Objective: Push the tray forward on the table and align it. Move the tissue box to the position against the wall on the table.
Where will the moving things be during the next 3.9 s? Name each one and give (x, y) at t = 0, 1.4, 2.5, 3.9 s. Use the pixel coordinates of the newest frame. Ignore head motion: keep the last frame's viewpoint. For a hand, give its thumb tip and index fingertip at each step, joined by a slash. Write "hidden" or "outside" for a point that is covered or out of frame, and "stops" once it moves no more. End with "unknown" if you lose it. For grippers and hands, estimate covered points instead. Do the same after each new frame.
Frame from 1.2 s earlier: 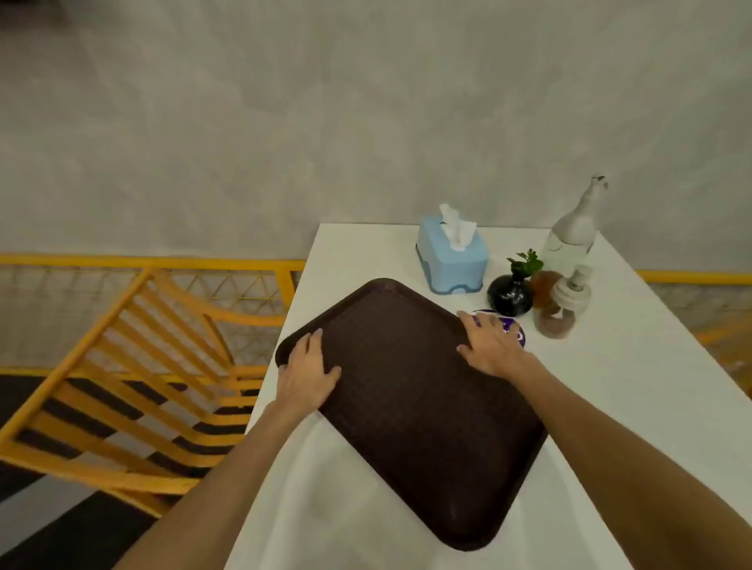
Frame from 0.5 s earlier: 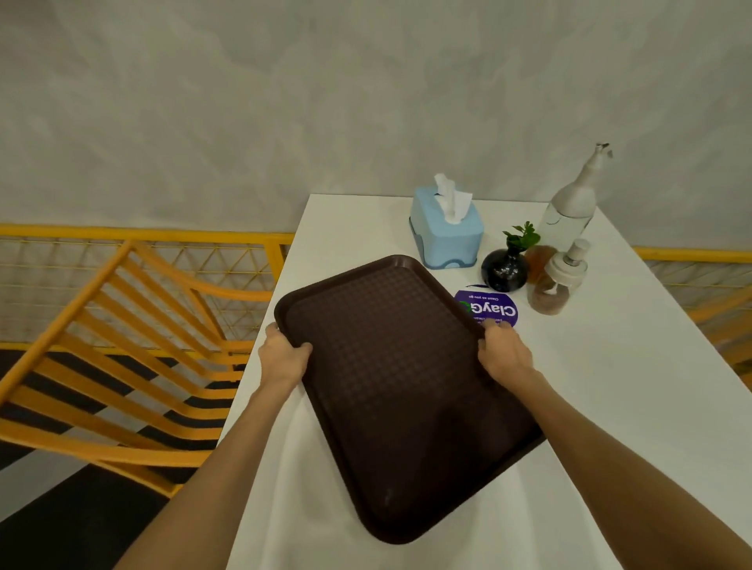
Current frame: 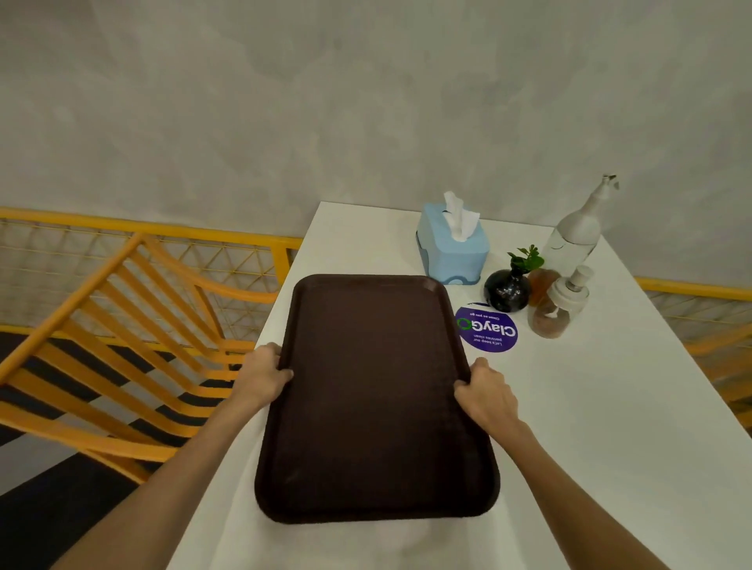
dark brown plastic tray: (374, 382) (351, 362) (378, 359) (378, 359)
light blue tissue box: (452, 243) (452, 243) (450, 235) (351, 203)
left hand: (290, 372)/(283, 357) (316, 278)/(315, 267) (442, 203)/(426, 194) (337, 188)/(322, 189)
right hand: (457, 381)/(472, 374) (459, 329)/(462, 319) (437, 243)/(484, 237) (365, 198)/(376, 183)

